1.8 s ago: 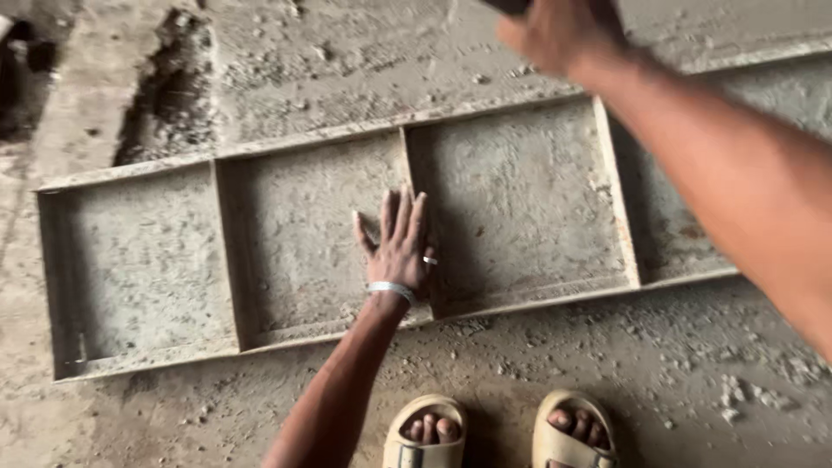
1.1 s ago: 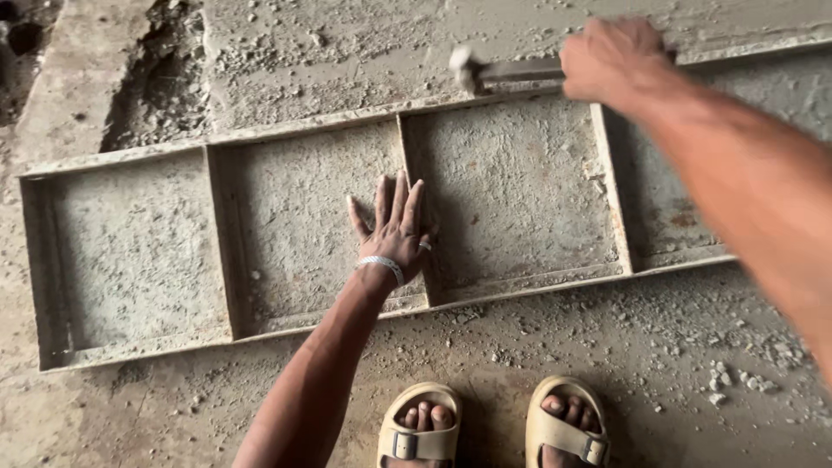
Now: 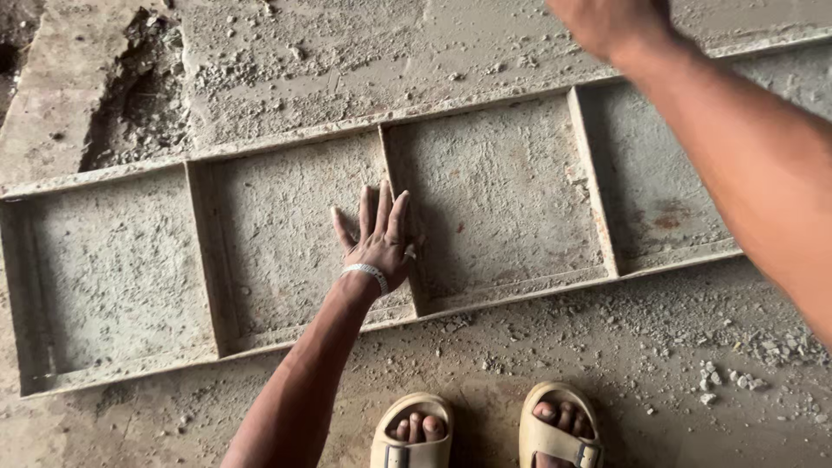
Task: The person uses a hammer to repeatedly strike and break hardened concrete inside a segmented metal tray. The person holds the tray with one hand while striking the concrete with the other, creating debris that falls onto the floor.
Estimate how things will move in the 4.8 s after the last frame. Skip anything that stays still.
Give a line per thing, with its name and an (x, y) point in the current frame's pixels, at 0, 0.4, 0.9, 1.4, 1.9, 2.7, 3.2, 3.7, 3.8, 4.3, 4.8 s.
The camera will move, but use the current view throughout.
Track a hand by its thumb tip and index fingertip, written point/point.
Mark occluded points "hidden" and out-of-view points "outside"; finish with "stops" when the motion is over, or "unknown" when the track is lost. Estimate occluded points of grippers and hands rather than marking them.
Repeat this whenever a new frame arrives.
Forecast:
metal hammer: (546, 26) (565, 2) (599, 38) (609, 54) (606, 61) (599, 30) (613, 33) (608, 38) (602, 18) (583, 79) (587, 25)

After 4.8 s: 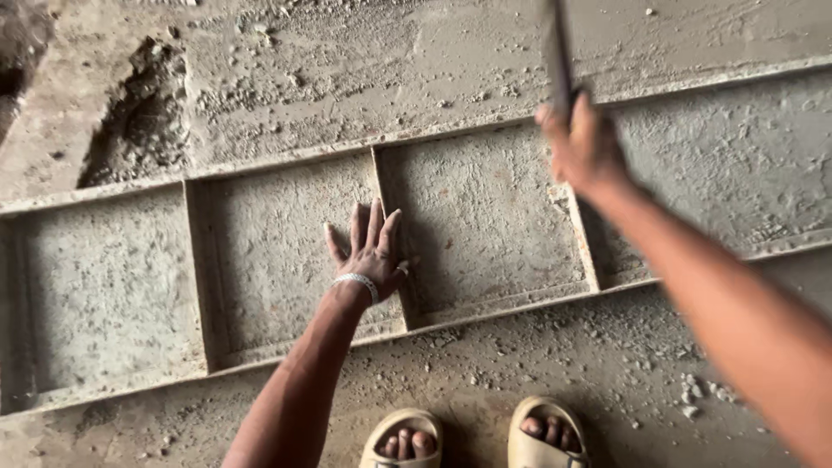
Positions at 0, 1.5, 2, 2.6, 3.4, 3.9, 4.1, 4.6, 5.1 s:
metal hammer: (559, 62) (479, 115) (508, 78) (485, 98) (480, 130) (460, 134) (485, 128) (458, 135) (520, 74)
left hand: (413, 264)/(395, 209) (411, 250)/(397, 203) (410, 251)/(399, 201) (412, 247)/(397, 202) (415, 247)/(400, 195) stops
right hand: (542, 118)/(557, 114) (476, 155)/(488, 162) (487, 133)/(493, 141) (478, 150)/(491, 160) (486, 169)/(499, 174) (489, 176)/(502, 164) (487, 166)/(502, 173) (465, 177)/(482, 181) (508, 136)/(517, 146)

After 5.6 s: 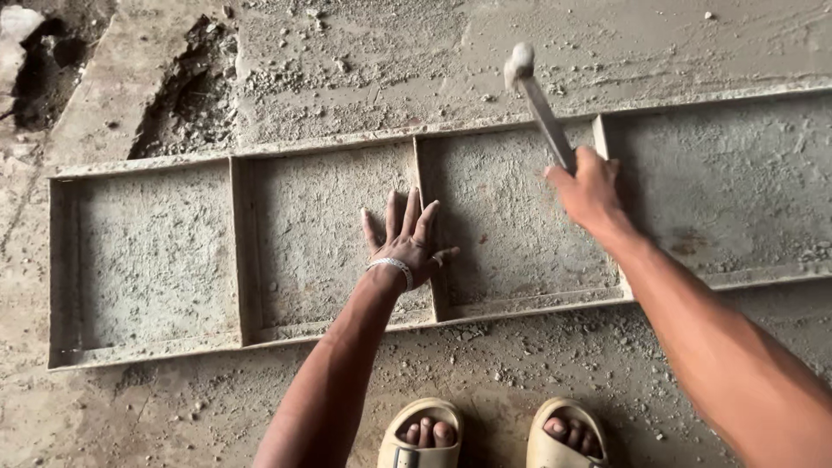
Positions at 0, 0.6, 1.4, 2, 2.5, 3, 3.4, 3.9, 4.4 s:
metal hammer: (543, 114) (513, 137) (522, 114) (516, 131) (517, 118) (619, 34) (507, 142) (533, 125) (734, 137)
left hand: (456, 255)/(432, 204) (440, 253)/(432, 201) (441, 246)/(432, 195) (439, 244)/(430, 193) (434, 245)/(429, 194) (437, 248)/(431, 195) (441, 242)/(430, 191) (444, 256)/(425, 193) (439, 255)/(418, 201)
right hand: (550, 170)/(565, 171) (533, 187)/(544, 188) (526, 173)/(542, 181) (520, 183)/(531, 189) (514, 156)/(526, 183) (552, 113)/(553, 132) (517, 187)/(534, 196) (574, 160)/(598, 147) (718, 189)/(719, 207)

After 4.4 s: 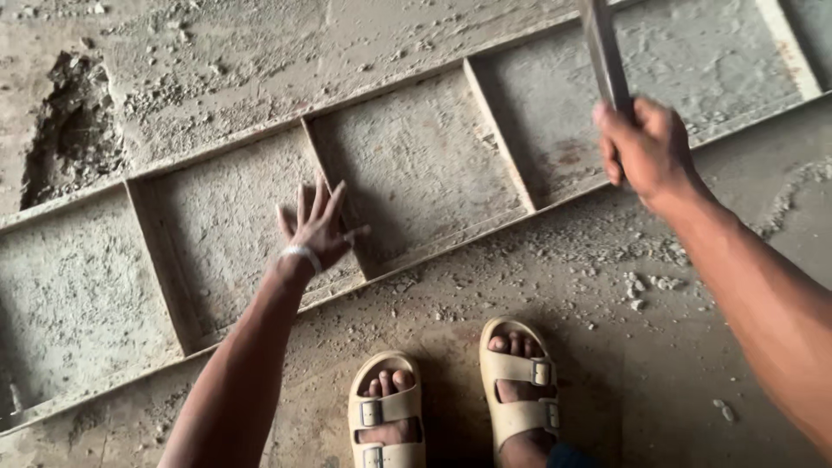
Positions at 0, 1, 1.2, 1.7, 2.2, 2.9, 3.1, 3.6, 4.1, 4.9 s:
metal hammer: (606, 58) (503, 122) (534, 99) (530, 126) (548, 105) (533, 130) (497, 111) outside (328, 70) (394, 3)
left hand: (374, 231)/(344, 182) (395, 262)/(366, 210) (397, 263)/(368, 210) (401, 260)/(372, 203) (411, 263)/(381, 207) (411, 267)/(355, 205) (404, 265)/(354, 205) (395, 264)/(337, 203) stops
right hand: (601, 110)/(609, 129) (528, 157)/(533, 184) (540, 147)/(546, 168) (549, 158)/(569, 168) (556, 148)/(567, 161) (547, 170)/(565, 187) (512, 163)/(522, 174) (400, 17)/(415, 54) (361, 98)/(386, 105) (401, 64)/(418, 77)

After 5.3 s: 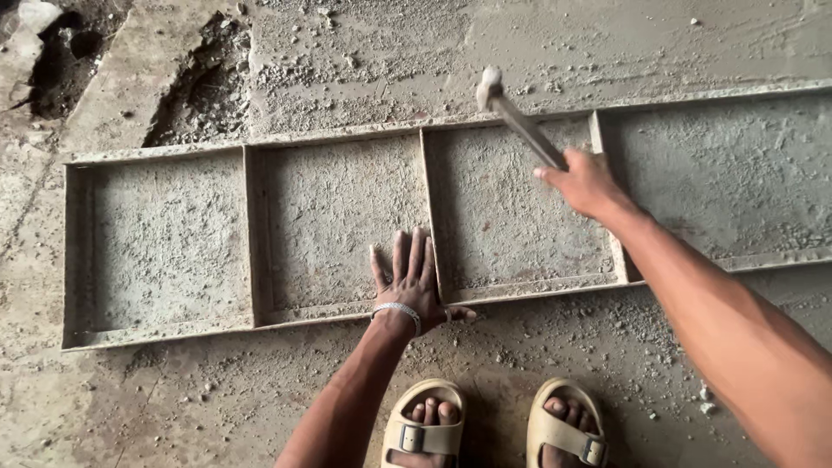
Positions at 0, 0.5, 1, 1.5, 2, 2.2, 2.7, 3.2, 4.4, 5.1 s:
metal hammer: (523, 126) (519, 144) (570, 83) (616, 66) (594, 89) (655, 63) (557, 122) (564, 119) (605, 63) (566, 126)
left hand: (477, 317)/(429, 239) (477, 315)/(429, 238) (474, 316)/(427, 239) (473, 314)/(427, 239) (473, 316)/(425, 239) (475, 316)/(426, 238) (474, 313)/(426, 238) (472, 313)/(423, 240) (471, 314)/(426, 239) (456, 310)/(428, 235)
right hand: (536, 171)/(558, 177) (531, 181)/(544, 188) (543, 146)/(548, 160) (578, 133)/(582, 149) (577, 146)/(578, 161) (629, 116)/(612, 130) (576, 153)/(572, 178) (576, 149)/(576, 170) (591, 132)/(591, 147) (562, 164)/(565, 172)

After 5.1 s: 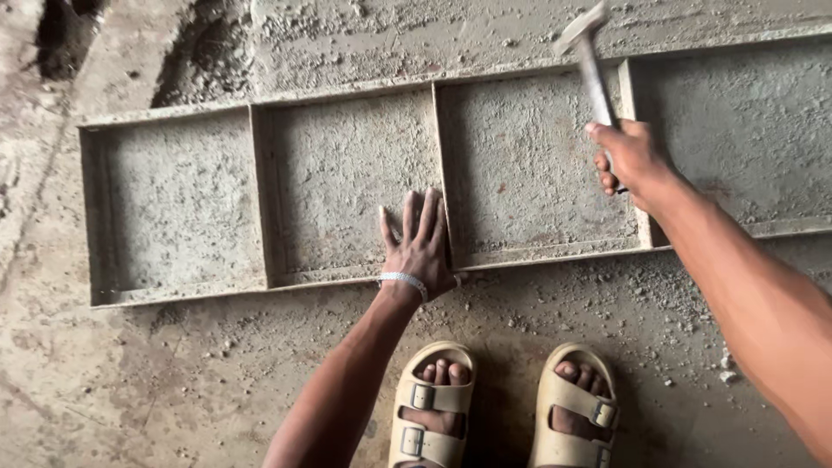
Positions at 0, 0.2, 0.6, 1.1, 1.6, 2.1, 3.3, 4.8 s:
metal hammer: (594, 85) (680, 120) (632, 303) (636, 285) (568, 170) (572, 158) (543, 125) (702, 172)
long segmented metal tray: (502, 170) (502, 170) (502, 170) (502, 170) (502, 170) (512, 153) (494, 130) (500, 122)
left hand: (465, 280)/(438, 202) (461, 284)/(441, 208) (453, 275)/(434, 200) (459, 278)/(438, 197) (458, 280)/(438, 197) (462, 271)/(440, 194) (454, 223)/(434, 166) (460, 213)/(441, 167)
right hand: (587, 127)/(589, 137) (645, 193)/(644, 208) (632, 347)/(642, 369) (627, 319)/(646, 338) (574, 216)/(602, 199) (545, 255)/(552, 226) (561, 165)/(571, 137) (630, 235)/(620, 236)

